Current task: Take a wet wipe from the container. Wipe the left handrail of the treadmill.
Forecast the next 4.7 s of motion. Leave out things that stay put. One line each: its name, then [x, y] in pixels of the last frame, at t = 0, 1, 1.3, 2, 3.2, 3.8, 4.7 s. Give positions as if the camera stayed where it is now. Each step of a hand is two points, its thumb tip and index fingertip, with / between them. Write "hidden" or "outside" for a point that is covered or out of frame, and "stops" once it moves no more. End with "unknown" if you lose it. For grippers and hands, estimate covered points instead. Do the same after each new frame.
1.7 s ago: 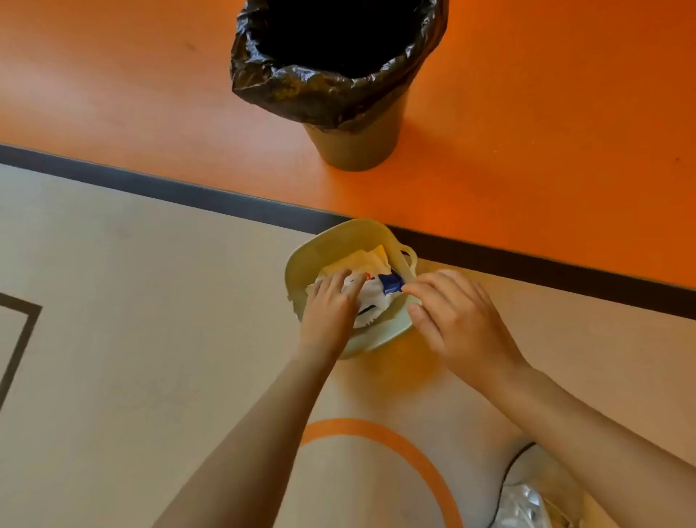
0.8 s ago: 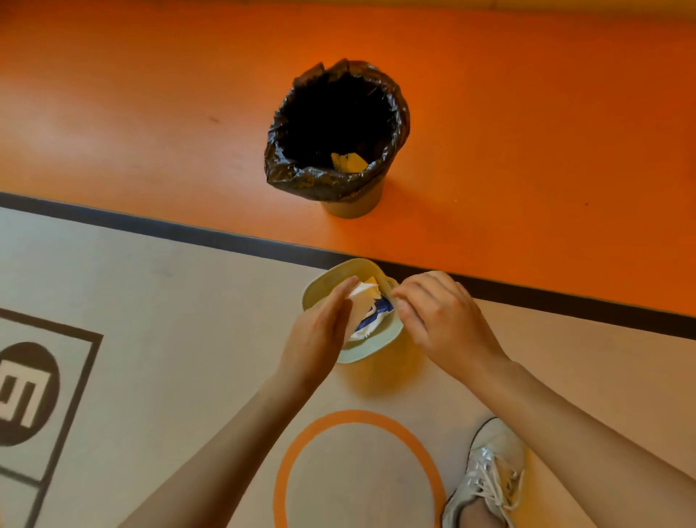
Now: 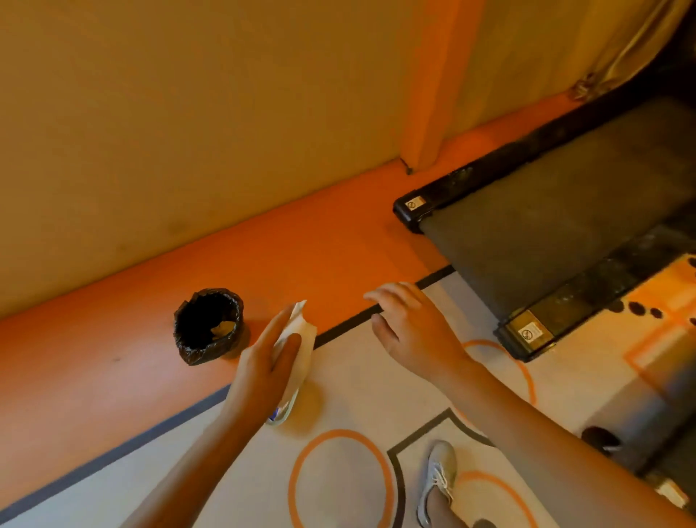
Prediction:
white wet wipe: [299, 351] outside outside outside outside outside outside
left hand: [297, 338]/[293, 302] outside outside outside outside outside outside
right hand: [374, 314]/[366, 296] outside outside outside outside outside outside

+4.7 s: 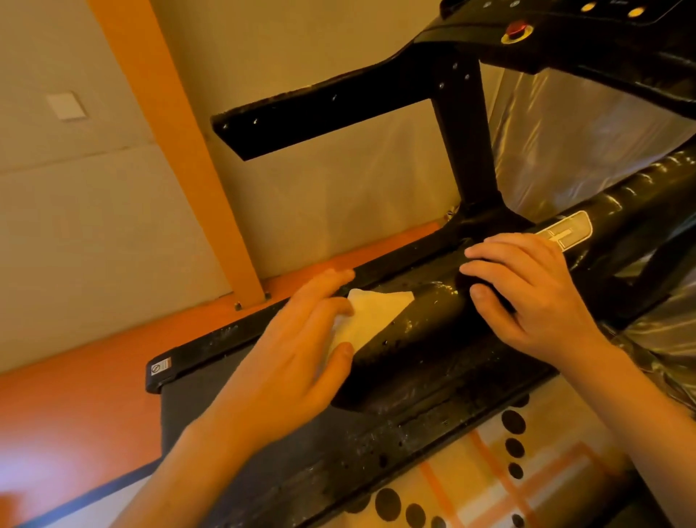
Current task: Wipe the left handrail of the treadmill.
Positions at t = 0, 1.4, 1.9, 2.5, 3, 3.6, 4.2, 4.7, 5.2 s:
white wet wipe: [364, 319] [365, 340] [365, 349] [378, 338] [408, 315] [434, 311] stops
left hand: [353, 343]/[360, 310] [360, 319]/[346, 316] [380, 337]/[337, 312] [397, 311]/[362, 299] [435, 285]/[397, 279] [460, 287]/[422, 276] [467, 287]/[432, 272] [468, 298]/[430, 274] [470, 298]/[432, 270]
right hand: [472, 281]/[461, 264] [540, 272]/[520, 252] [562, 257]/[546, 224] [555, 261]/[546, 223] [560, 255]/[547, 223] [564, 250]/[552, 223] [565, 250]/[561, 217] [568, 248]/[563, 216] [571, 247]/[564, 216]

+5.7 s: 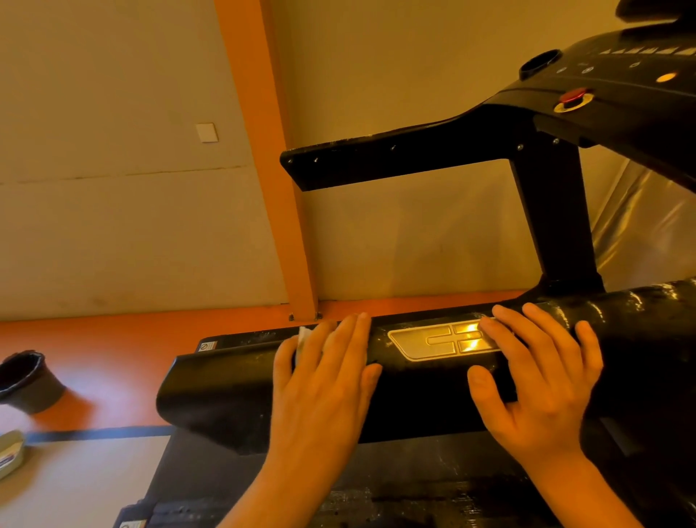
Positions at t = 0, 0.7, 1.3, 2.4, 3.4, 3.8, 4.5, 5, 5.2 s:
white wet wipe: [329, 359] [338, 358] [369, 358] [428, 355] [444, 354] [477, 347] [471, 343] [455, 348] [487, 340]
left hand: [369, 353]/[356, 321] [379, 348]/[364, 318] [400, 332]/[384, 318] [435, 337]/[405, 309] [451, 340]/[425, 315] [484, 339]/[454, 307] [484, 327]/[451, 306] [470, 327]/[439, 308] [506, 326]/[469, 306]
right hand: [475, 354]/[486, 314] [474, 353]/[483, 316] [474, 358]/[482, 317] [617, 350]/[618, 308] outside/[671, 284] [695, 309]/[672, 283] [695, 310]/[670, 286] outside/[674, 283] outside/[675, 280]

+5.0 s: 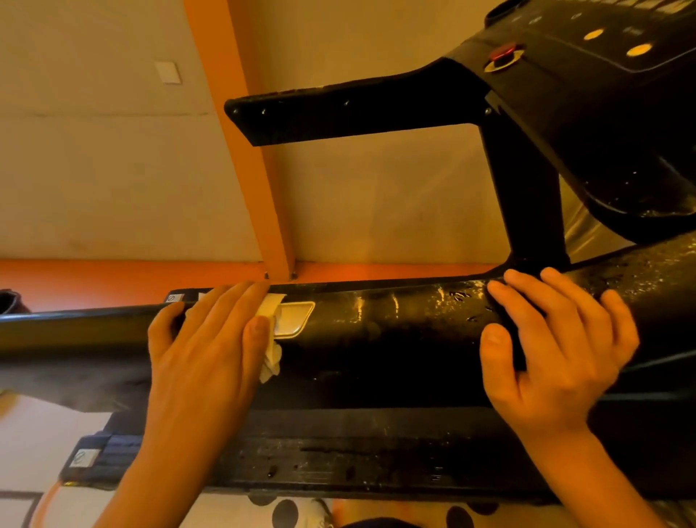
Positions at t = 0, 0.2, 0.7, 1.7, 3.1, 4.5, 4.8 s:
white wet wipe: [252, 331] [289, 326] [318, 324] [367, 317] [337, 331] [444, 313] [458, 311]
left hand: [257, 312]/[262, 288] [295, 314]/[294, 287] [330, 316]/[320, 283] [387, 304]/[371, 285] [304, 335]/[304, 279] [290, 341]/[290, 295] [293, 338]/[295, 293]
right hand: [500, 313]/[498, 281] [501, 312]/[497, 278] [500, 314]/[495, 281] [501, 316]/[494, 285] [349, 341]/[342, 300] [426, 319]/[434, 272] [441, 316]/[445, 272]

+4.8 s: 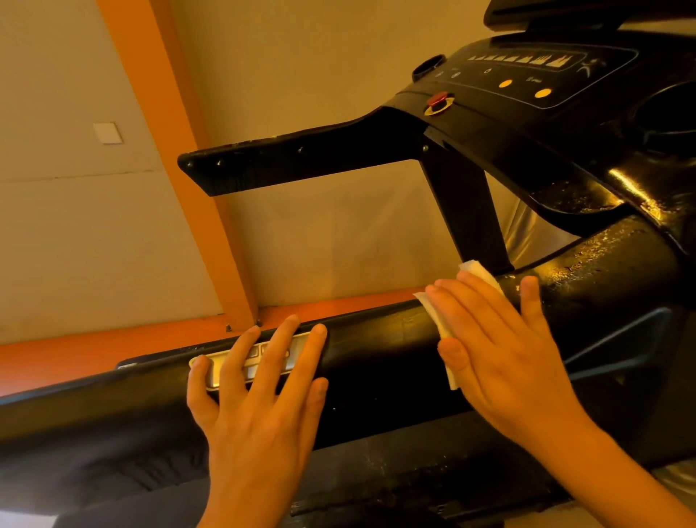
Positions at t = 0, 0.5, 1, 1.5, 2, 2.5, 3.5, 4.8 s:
white wet wipe: [459, 316] [520, 294] [569, 271] [565, 272] [564, 270] [624, 242] [648, 239] [623, 285]
left hand: [311, 369]/[304, 325] [309, 368]/[303, 324] [308, 367]/[304, 326] [355, 370]/[352, 326] [465, 332]/[458, 280] [467, 332]/[461, 282] [463, 352]/[469, 298] [456, 359]/[463, 316]
right hand: [447, 322]/[438, 283] [502, 303]/[492, 265] [536, 294]/[529, 256] [532, 295]/[522, 255] [541, 295]/[529, 250] [593, 259]/[584, 219] [614, 259]/[612, 210] [579, 284]/[626, 243]

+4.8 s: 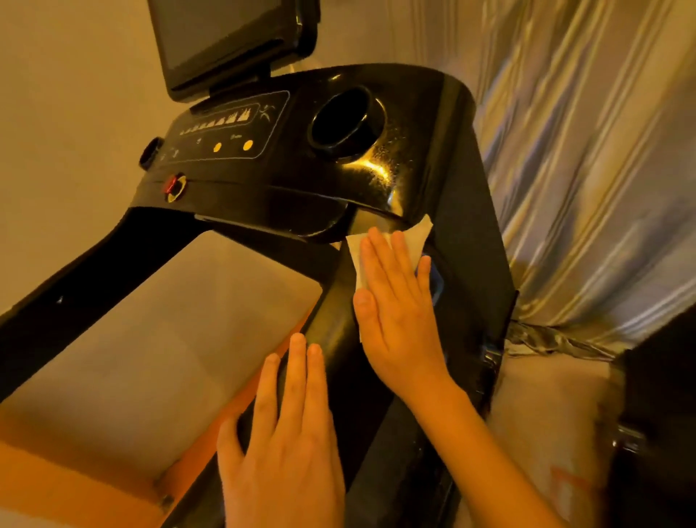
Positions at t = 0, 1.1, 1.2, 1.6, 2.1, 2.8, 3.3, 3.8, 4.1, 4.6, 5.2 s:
white wet wipe: [385, 263] [392, 283] [397, 272] [399, 263] [397, 273] [395, 282] [392, 299] [403, 274] [400, 271] [400, 270] [396, 285]
left hand: [328, 414]/[313, 364] [320, 420]/[319, 353] [322, 435]/[318, 355] [338, 419]/[317, 350] [336, 421]/[318, 350] [339, 417]/[319, 349] [328, 436]/[319, 359] [343, 440]/[352, 351] [344, 433]/[361, 342] [338, 425]/[351, 341] [324, 423]/[349, 361]
right hand: [361, 282]/[367, 233] [368, 294]/[394, 249] [373, 282]/[398, 238] [375, 272]/[402, 229] [371, 285]/[398, 240] [368, 294]/[398, 250] [364, 311]/[396, 267] [375, 285]/[405, 243] [370, 278]/[402, 236] [375, 279]/[402, 236] [371, 294]/[401, 251]

